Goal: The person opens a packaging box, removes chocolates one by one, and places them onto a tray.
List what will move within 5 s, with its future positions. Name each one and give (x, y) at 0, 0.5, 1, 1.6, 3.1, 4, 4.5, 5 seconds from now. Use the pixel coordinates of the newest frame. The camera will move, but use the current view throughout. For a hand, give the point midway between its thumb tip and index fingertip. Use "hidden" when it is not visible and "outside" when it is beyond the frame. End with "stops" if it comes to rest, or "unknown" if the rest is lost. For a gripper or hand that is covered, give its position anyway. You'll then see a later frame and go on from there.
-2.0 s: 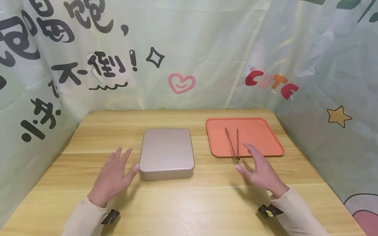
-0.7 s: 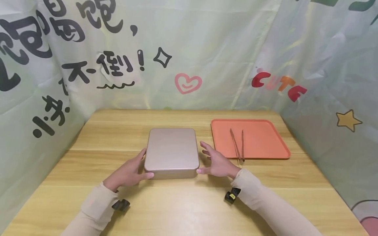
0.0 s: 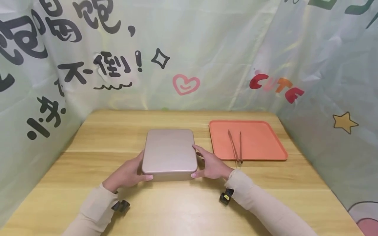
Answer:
square metal tin lid: (169, 151) (170, 149) (170, 146) (171, 137) (173, 109) (171, 108) (172, 112) (171, 115)
left hand: (154, 162) (154, 160) (152, 154) (153, 144) (149, 106) (148, 108) (146, 112) (146, 115)
right hand: (194, 160) (195, 157) (195, 153) (196, 140) (202, 114) (198, 109) (196, 111) (194, 116)

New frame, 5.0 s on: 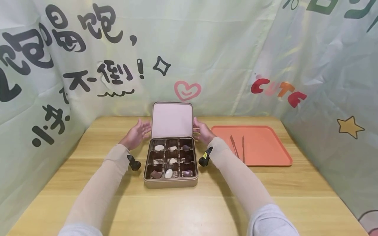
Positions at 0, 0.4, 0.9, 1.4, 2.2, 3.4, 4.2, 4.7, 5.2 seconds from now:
metal tongs: (239, 150) (239, 150) (239, 150) (239, 150) (239, 150) (239, 150) (236, 148) (235, 144) (227, 140)
left hand: (147, 121) (148, 123) (151, 125) (152, 124) (151, 136) (153, 168) stops
right hand: (196, 121) (196, 122) (196, 124) (197, 124) (208, 126) (245, 148) (242, 151) (241, 149) (235, 145)

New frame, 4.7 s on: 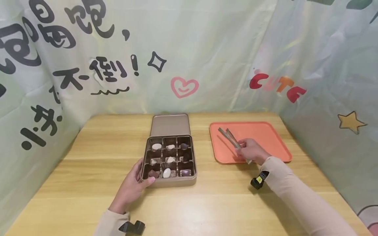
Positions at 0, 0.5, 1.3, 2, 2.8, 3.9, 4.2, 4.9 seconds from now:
metal tongs: (235, 144) (227, 140) (214, 134) (200, 135) (190, 134) (181, 136) (178, 138) (173, 138)
left hand: (151, 169) (151, 169) (152, 169) (151, 180) (152, 171) unknown
right hand: (240, 147) (234, 143) (223, 138) (210, 138) (196, 135) (187, 137) (185, 139) (182, 134)

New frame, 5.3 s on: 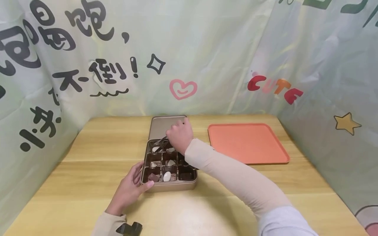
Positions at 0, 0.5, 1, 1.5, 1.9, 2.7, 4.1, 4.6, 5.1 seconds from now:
metal tongs: (165, 141) (159, 146) (160, 145) (161, 144) (161, 141) (174, 129) (213, 125) (222, 124) (225, 127)
white oval chocolate: (156, 149) (156, 149) (156, 149) (156, 146) (155, 144) (164, 134) (202, 128) (211, 128) (215, 130)
right hand: (176, 136) (168, 141) (170, 141) (172, 139) (174, 135) (187, 126) (224, 124) (233, 125) (237, 128)

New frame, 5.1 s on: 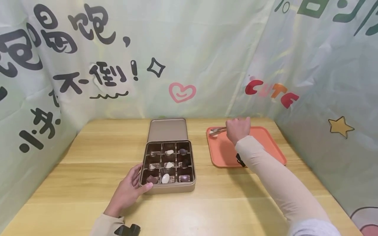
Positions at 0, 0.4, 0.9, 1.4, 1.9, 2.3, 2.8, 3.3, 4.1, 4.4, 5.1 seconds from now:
metal tongs: (223, 130) (225, 130) (225, 129) (225, 127) (223, 122) (214, 121) (203, 127) (186, 137) (176, 143) (173, 145) (173, 147)
right hand: (235, 131) (236, 131) (237, 131) (235, 130) (234, 123) (222, 124) (210, 127) (194, 137) (185, 141) (184, 138) (183, 141)

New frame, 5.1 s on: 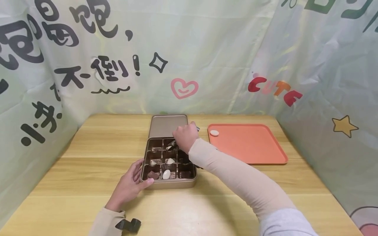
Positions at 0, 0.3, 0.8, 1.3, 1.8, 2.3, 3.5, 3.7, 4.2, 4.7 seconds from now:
metal tongs: (174, 144) (174, 142) (179, 138) (187, 135) (202, 137) (223, 141) (239, 140) (239, 140) (239, 139) (235, 148)
small cream-white chocolate: (169, 147) (169, 145) (169, 143) (171, 138) (186, 134) (208, 135) (226, 133) stops
right hand: (184, 138) (185, 136) (187, 139) (195, 139) (210, 143) (231, 147) (246, 147) (247, 146) (245, 146) (242, 153)

